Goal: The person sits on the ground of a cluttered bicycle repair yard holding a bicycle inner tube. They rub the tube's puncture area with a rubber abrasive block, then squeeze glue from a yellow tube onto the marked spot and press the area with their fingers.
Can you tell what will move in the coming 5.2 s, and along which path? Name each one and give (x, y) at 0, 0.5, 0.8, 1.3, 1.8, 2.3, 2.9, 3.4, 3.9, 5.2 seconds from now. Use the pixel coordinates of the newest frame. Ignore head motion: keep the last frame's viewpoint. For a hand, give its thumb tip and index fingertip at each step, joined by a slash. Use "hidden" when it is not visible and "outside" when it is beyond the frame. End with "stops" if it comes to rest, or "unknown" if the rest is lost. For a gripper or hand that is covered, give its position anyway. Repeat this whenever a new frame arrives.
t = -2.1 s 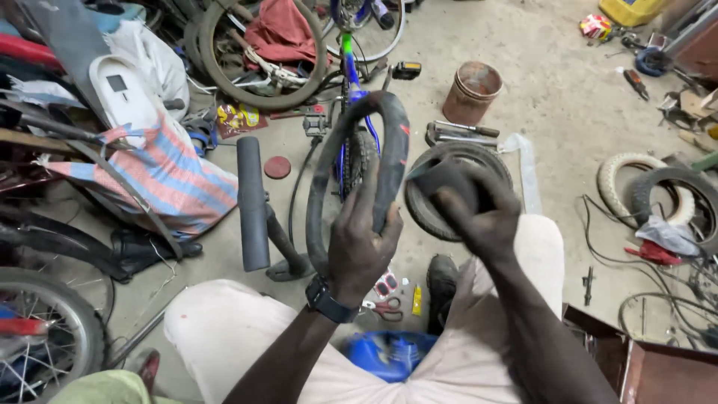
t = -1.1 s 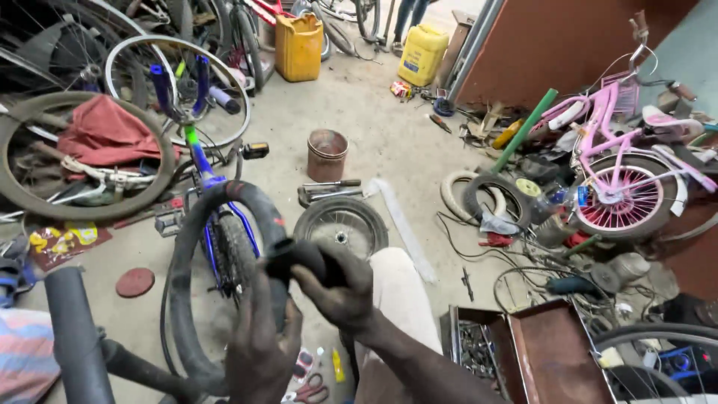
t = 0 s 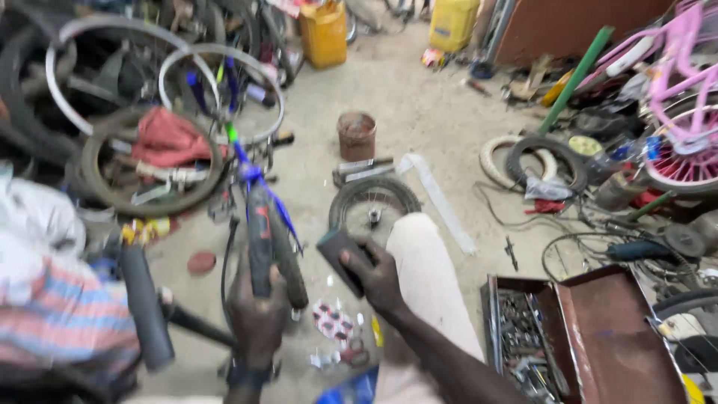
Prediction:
black inner tube with red-edged patches: (261, 241) (249, 261) (222, 228) (190, 218) (199, 237) (208, 237) (206, 234) (205, 217) (205, 213) (219, 219)
dark hollow abrasive block: (343, 258) (299, 239) (225, 188) (216, 191) (189, 209) (197, 214) (206, 206) (212, 212) (216, 208) (264, 183)
left hand: (278, 273)/(253, 243) (269, 293)/(248, 263) (246, 254)/(226, 227) (219, 251)/(197, 228) (214, 260)/(218, 247) (222, 258)/(230, 253) (222, 260)/(226, 251) (230, 264)/(229, 248) (236, 259)/(225, 242) (242, 263)/(213, 230)
right hand: (346, 256)/(344, 240) (298, 250)/(310, 226) (219, 209)/(228, 178) (218, 203)/(223, 175) (187, 212)/(197, 191) (195, 222)/(204, 193) (203, 220)/(212, 192) (216, 228)/(217, 197) (215, 226)/(215, 198) (259, 200)/(263, 173)

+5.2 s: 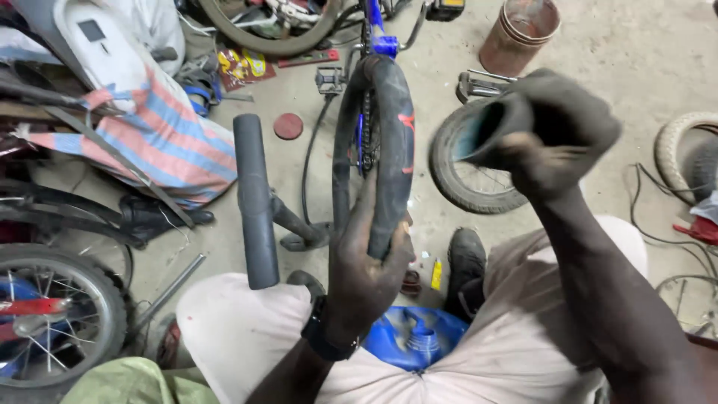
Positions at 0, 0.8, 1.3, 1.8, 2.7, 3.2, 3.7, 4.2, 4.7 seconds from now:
black inner tube with red-edged patches: (393, 151) (382, 127) (351, 191) (347, 171) (345, 191) (353, 164) (361, 150) (361, 143) (371, 138)
dark hollow abrasive block: (496, 130) (386, 156) (452, 172) hidden hidden hidden (317, 254) stops
yellow glue tube: (436, 275) (436, 275) (436, 275) (433, 265) (420, 245) (390, 198) (386, 186) (380, 184) (355, 196)
left hand: (399, 227)/(380, 164) (386, 221)/(369, 193) (374, 196)/(357, 163) (365, 184)/(345, 149) (381, 196)/(350, 162) (391, 208)/(366, 174) (399, 204)/(368, 167) (399, 199)/(367, 160) (386, 193)/(358, 165)
right hand: (467, 151)/(487, 104) (390, 163)/(422, 126) (455, 172)/(465, 172) (430, 244)/(438, 240) (459, 149)/(478, 143) (422, 179)/(441, 172) (426, 156)/(440, 159) (415, 147)/(426, 136) (373, 164)/(377, 160)

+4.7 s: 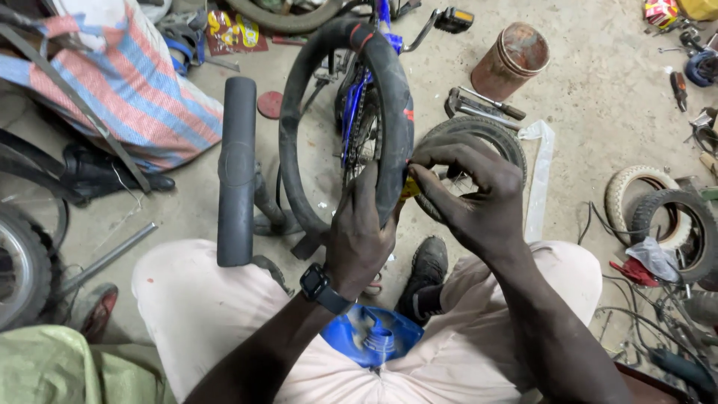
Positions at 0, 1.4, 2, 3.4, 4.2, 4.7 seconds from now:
black inner tube with red-edged patches: (395, 135) (379, 133) (369, 127) (375, 119) (381, 149) (381, 153)
yellow glue tube: (409, 186) (393, 188) (434, 176) hidden (445, 153) (411, 160)
left hand: (397, 194)/(377, 159) (389, 199)/(360, 155) (409, 195)/(378, 155) (421, 200)/(382, 154) (397, 214)/(390, 172) (400, 219)/(375, 173)
right hand: (408, 160)/(415, 156) (454, 187)/(463, 169) (464, 167)/(456, 143) (438, 170)/(445, 156) (490, 157)/(486, 148) (479, 151)/(486, 146)

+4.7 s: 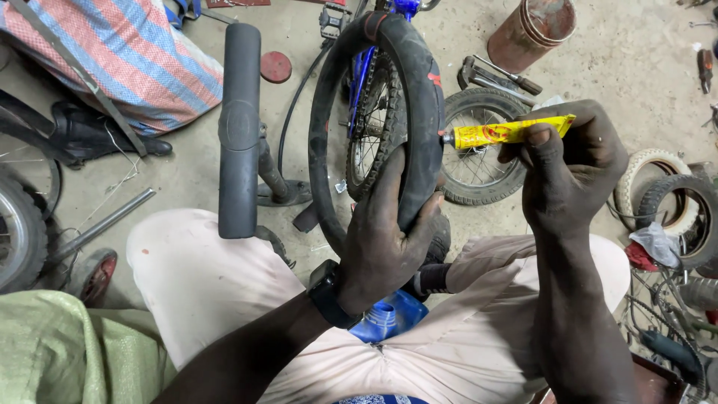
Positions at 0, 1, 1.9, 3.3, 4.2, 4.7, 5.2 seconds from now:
black inner tube with red-edged patches: (424, 123) (436, 125) (434, 123) (449, 105) (445, 97) (434, 77) (462, 95)
yellow glue tube: (507, 132) (519, 144) (519, 143) (517, 169) (511, 148) (448, 175) (464, 186)
left hand: (439, 203)/(415, 147) (444, 205)/(415, 149) (446, 203)/(425, 146) (449, 200)/(438, 140) (450, 191)/(446, 137) (456, 182)/(427, 120) (471, 202)/(451, 147)
right hand: (540, 128)/(545, 123) (545, 141)/(561, 134) (547, 142)/(561, 132) (539, 175)/(556, 166) (523, 169)/(517, 148) (443, 191)/(446, 177) (482, 196)/(487, 143)

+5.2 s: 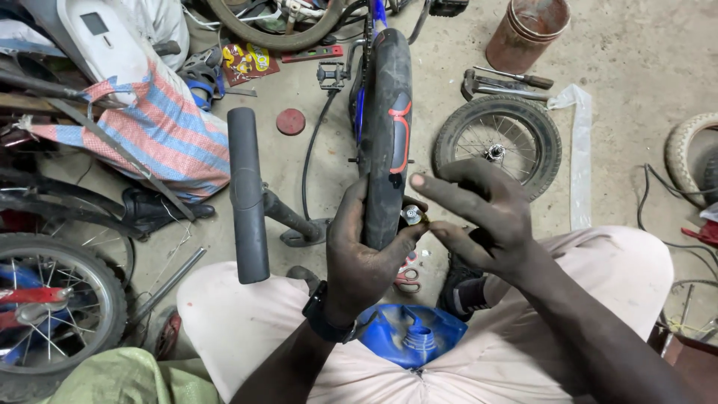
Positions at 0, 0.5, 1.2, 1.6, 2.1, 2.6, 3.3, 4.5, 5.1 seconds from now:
black inner tube with red-edged patches: (388, 140) (393, 142) (398, 142) stops
left hand: (423, 228)/(394, 185) (423, 229)/(392, 186) (417, 231)/(393, 183) (412, 232)/(394, 183) (413, 234)/(395, 182) (408, 227)/(398, 179) stops
right hand: (432, 221)/(419, 175) (428, 237)/(406, 193) (429, 245)/(404, 204) (423, 239)/(402, 200) (426, 236)/(405, 195) (428, 247)/(402, 208) (435, 250)/(411, 204) (436, 245)/(410, 202) (431, 254)/(405, 209)

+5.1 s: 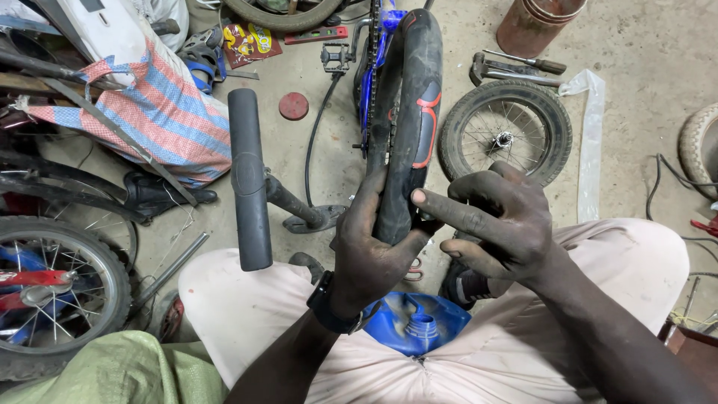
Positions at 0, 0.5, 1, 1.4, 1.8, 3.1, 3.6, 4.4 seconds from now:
black inner tube with red-edged patches: (416, 128) (418, 126) (417, 126) (417, 126) (415, 125) (368, 127) (380, 129) (382, 126)
yellow glue tube: (426, 215) (426, 215) (425, 215) (425, 215) (425, 214) (477, 174) (455, 184) (461, 187)
left hand: (420, 216)/(408, 171) (419, 214)/(408, 168) (419, 215)/(408, 169) (417, 216)/(406, 171) (422, 231)/(402, 167) (405, 210)/(382, 161) (404, 213)/(390, 162) (405, 211)/(381, 158)
right hand: (444, 245)/(418, 197) (441, 246)/(415, 201) (443, 246)/(417, 197) (442, 246)/(415, 197) (439, 246)/(423, 199) (473, 194)/(473, 179) (459, 195)/(467, 177) (461, 200)/(468, 178)

